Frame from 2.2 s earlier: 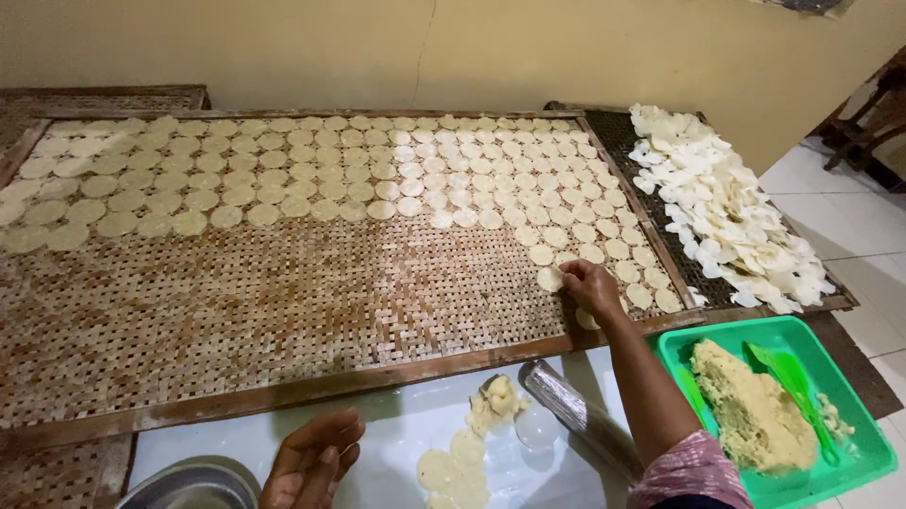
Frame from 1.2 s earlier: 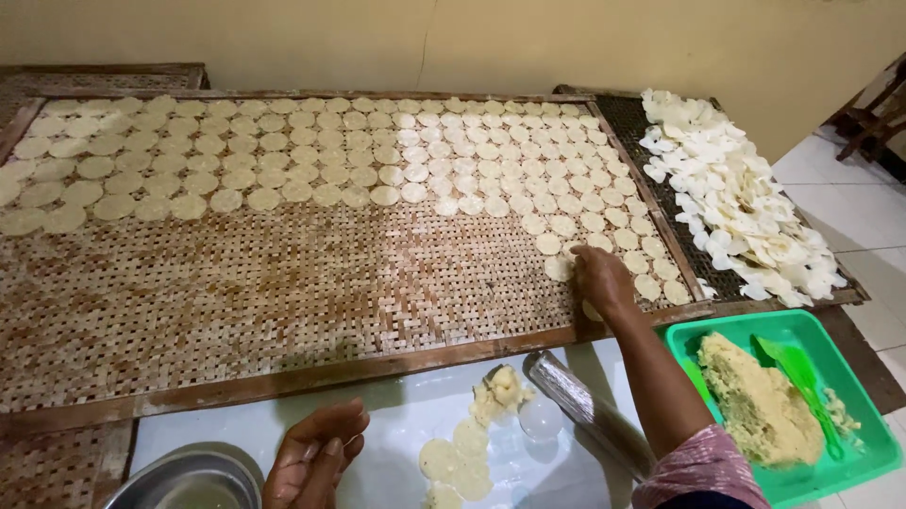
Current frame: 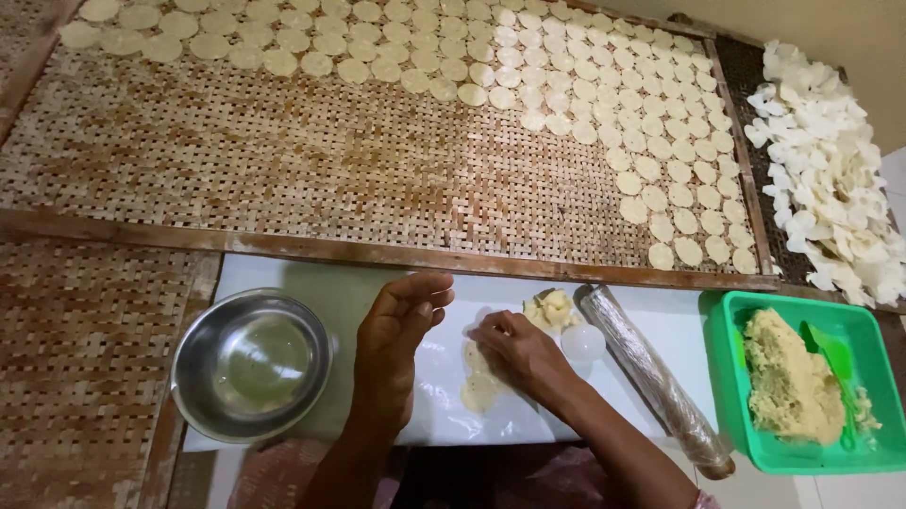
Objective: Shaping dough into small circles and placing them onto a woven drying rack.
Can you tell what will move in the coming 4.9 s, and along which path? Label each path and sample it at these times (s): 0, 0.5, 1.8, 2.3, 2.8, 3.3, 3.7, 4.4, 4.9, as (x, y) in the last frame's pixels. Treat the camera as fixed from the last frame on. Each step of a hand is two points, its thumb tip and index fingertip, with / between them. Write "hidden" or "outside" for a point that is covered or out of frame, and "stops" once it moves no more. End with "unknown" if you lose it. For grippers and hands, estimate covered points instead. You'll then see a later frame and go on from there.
thin round dough disc: (474, 353) (474, 356) (495, 319) (470, 315) (478, 310) (486, 308) (498, 318) (505, 329) (517, 323)
left hand: (429, 313)/(438, 283) (431, 316)/(440, 285) (471, 326)/(475, 316) (440, 312)/(459, 288) (447, 312)/(460, 280) (470, 331)/(473, 284) (476, 332)/(480, 286) (478, 326)/(485, 323) (481, 325)/(489, 323)
right hand: (486, 353)/(467, 332) (477, 356)/(468, 345) (517, 314)/(511, 307) (503, 342)/(486, 322) (512, 327)/(491, 314) (501, 327)/(504, 282) (513, 321)/(512, 306) (519, 324)/(513, 309) (529, 313)/(524, 301)

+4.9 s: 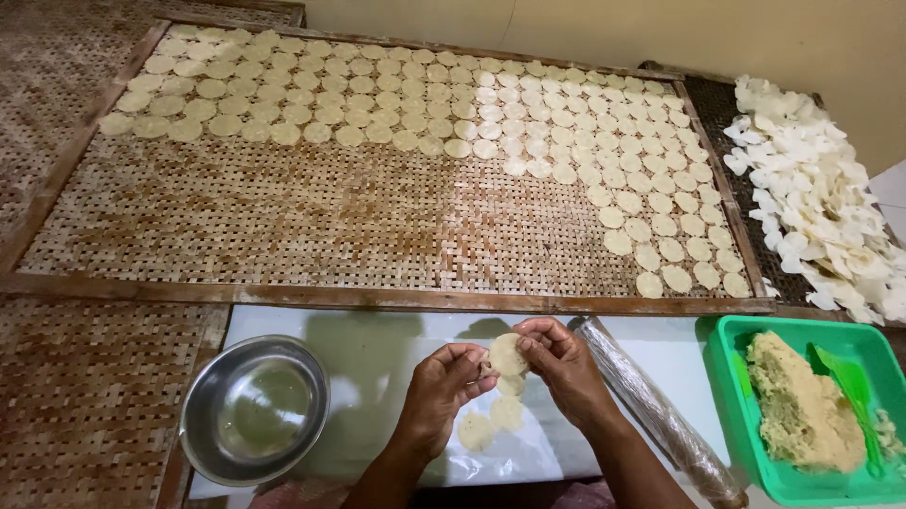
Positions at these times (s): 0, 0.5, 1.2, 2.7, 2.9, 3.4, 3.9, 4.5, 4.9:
thin round dough disc: (508, 353) (513, 347) (599, 278) (618, 268) stops
left hand: (476, 357)/(485, 356) (486, 369)/(485, 361) (491, 379)/(490, 367) (491, 383)/(475, 343) (487, 387)/(472, 338) (490, 379)/(491, 350) (467, 368)/(470, 337) (460, 340)/(464, 310) (486, 347)/(493, 320)
right hand: (522, 344)/(517, 333) (530, 339)/(522, 326) (608, 277)/(603, 256) (507, 406)/(500, 363) (499, 394)/(494, 369) (562, 353)/(553, 345) (840, 360)/(847, 364) (883, 368)/outside (609, 339)/(602, 282)

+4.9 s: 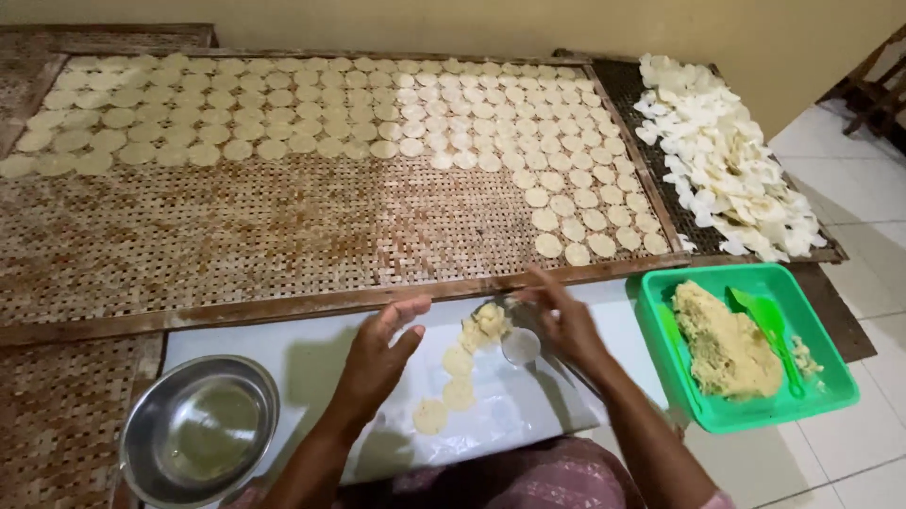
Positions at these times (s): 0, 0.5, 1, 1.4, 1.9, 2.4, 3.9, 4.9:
thin round dough disc: (459, 394) (459, 394) (459, 394) hidden hidden hidden hidden (440, 362)
left hand: (422, 333)/(427, 307) (403, 344)/(407, 318) (403, 339)/(411, 312) (408, 342)/(414, 315) (410, 346)/(419, 322) (409, 348)/(420, 322) (414, 352)/(422, 325) (415, 352)/(414, 336)
right hand: (543, 312)/(529, 258) (510, 316)/(490, 291) (474, 398)/(468, 382) (448, 405)/(449, 396) (434, 406)/(427, 408) (439, 407)/(428, 402) (436, 411)/(430, 407) (440, 382)/(438, 372)

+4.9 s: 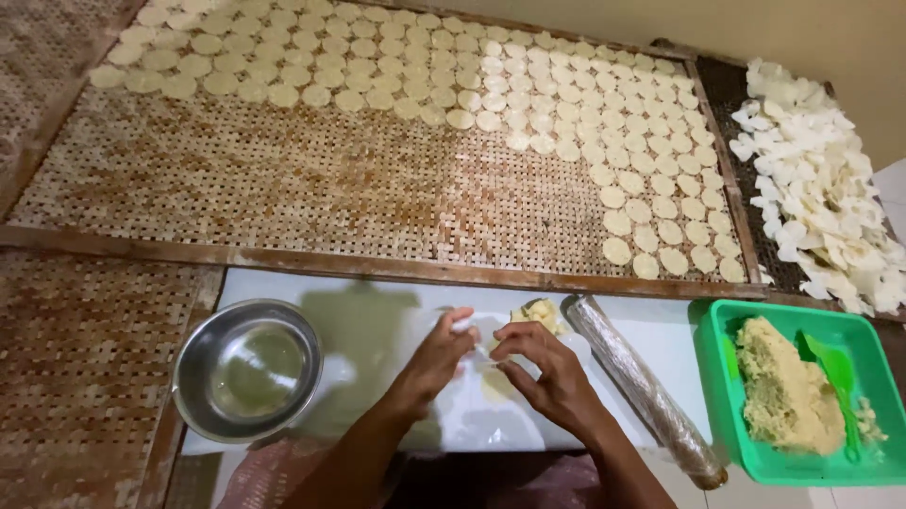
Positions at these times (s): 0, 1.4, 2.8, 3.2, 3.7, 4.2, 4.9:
thin round dough disc: (495, 346) (482, 317) (550, 174) (563, 161) (570, 160) (571, 158) (575, 166)
left hand: (474, 332)/(470, 315) (461, 316)/(467, 289) (454, 332)/(457, 307) (450, 337)/(457, 328) (449, 343)/(457, 332) (452, 346)/(461, 335) (448, 330)/(456, 307)
right hand: (499, 369)/(499, 358) (510, 352)/(523, 303) (564, 168)/(566, 143) (580, 161)/(583, 140) (588, 163)/(591, 138) (577, 157)/(586, 130) (606, 151)/(590, 130)

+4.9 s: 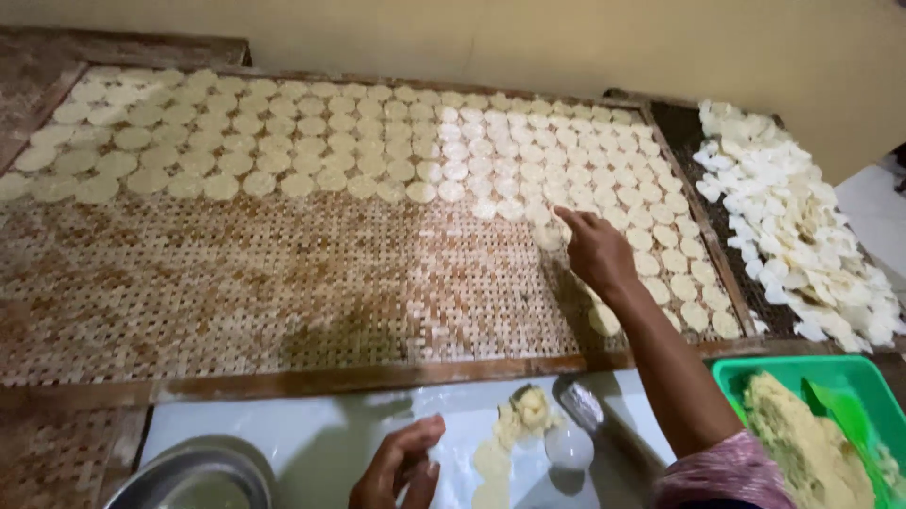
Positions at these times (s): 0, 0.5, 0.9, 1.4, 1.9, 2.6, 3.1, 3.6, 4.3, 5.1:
thin round dough disc: outside outside outside hidden hidden hidden outside outside (490, 491) (502, 497)
left hand: (430, 470)/(436, 438) (420, 473)/(426, 437) (416, 485)/(423, 444) (424, 488)/(430, 448) (426, 484)/(434, 445) (438, 490)/(443, 450) (465, 494)/(464, 453) (461, 490)/(473, 461) (458, 498)/(467, 451) outside/(489, 467)
right hand: (577, 232)/(557, 211) (548, 432)/(535, 414) outside/(487, 507) outside/(469, 505) outside/(466, 506) outside outside outside (527, 507)/(525, 435) (525, 505)/(520, 446)

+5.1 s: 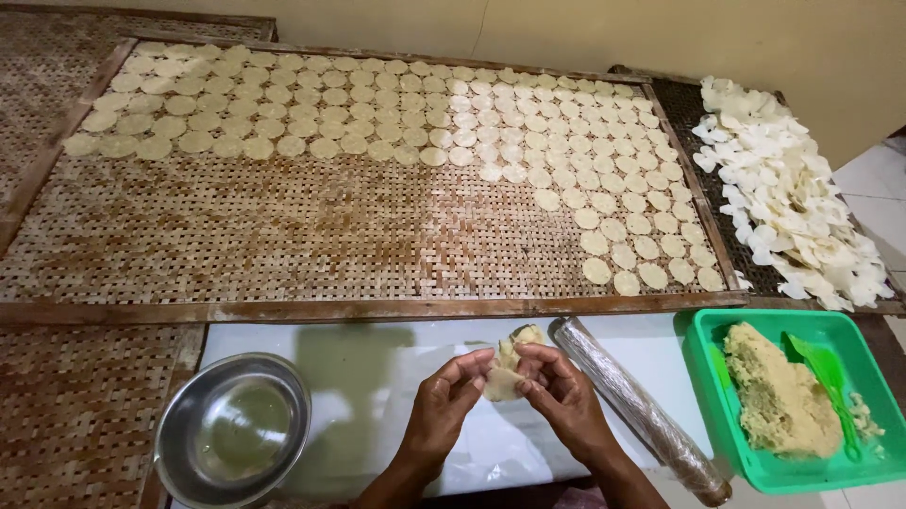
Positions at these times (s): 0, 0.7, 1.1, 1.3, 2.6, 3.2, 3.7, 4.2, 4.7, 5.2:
thin round dough disc: (501, 382) (512, 384) (563, 255) (549, 226) hidden (560, 220) stops
left hand: (481, 386)/(491, 358) (475, 379)/(482, 369) (467, 373)/(474, 359) (464, 374)/(470, 359) (463, 376)/(470, 370) (470, 375)/(466, 348) (463, 372)/(470, 349) (461, 369)/(469, 346) stops
right hand: (519, 389)/(518, 347) (529, 380)/(523, 353) (575, 249)/(571, 233) (562, 222)/(559, 206) (580, 224)/(561, 200) (477, 395)/(476, 368) (536, 335)/(542, 336) (544, 328)/(536, 311) (543, 336)/(538, 317) (513, 359)/(493, 346)

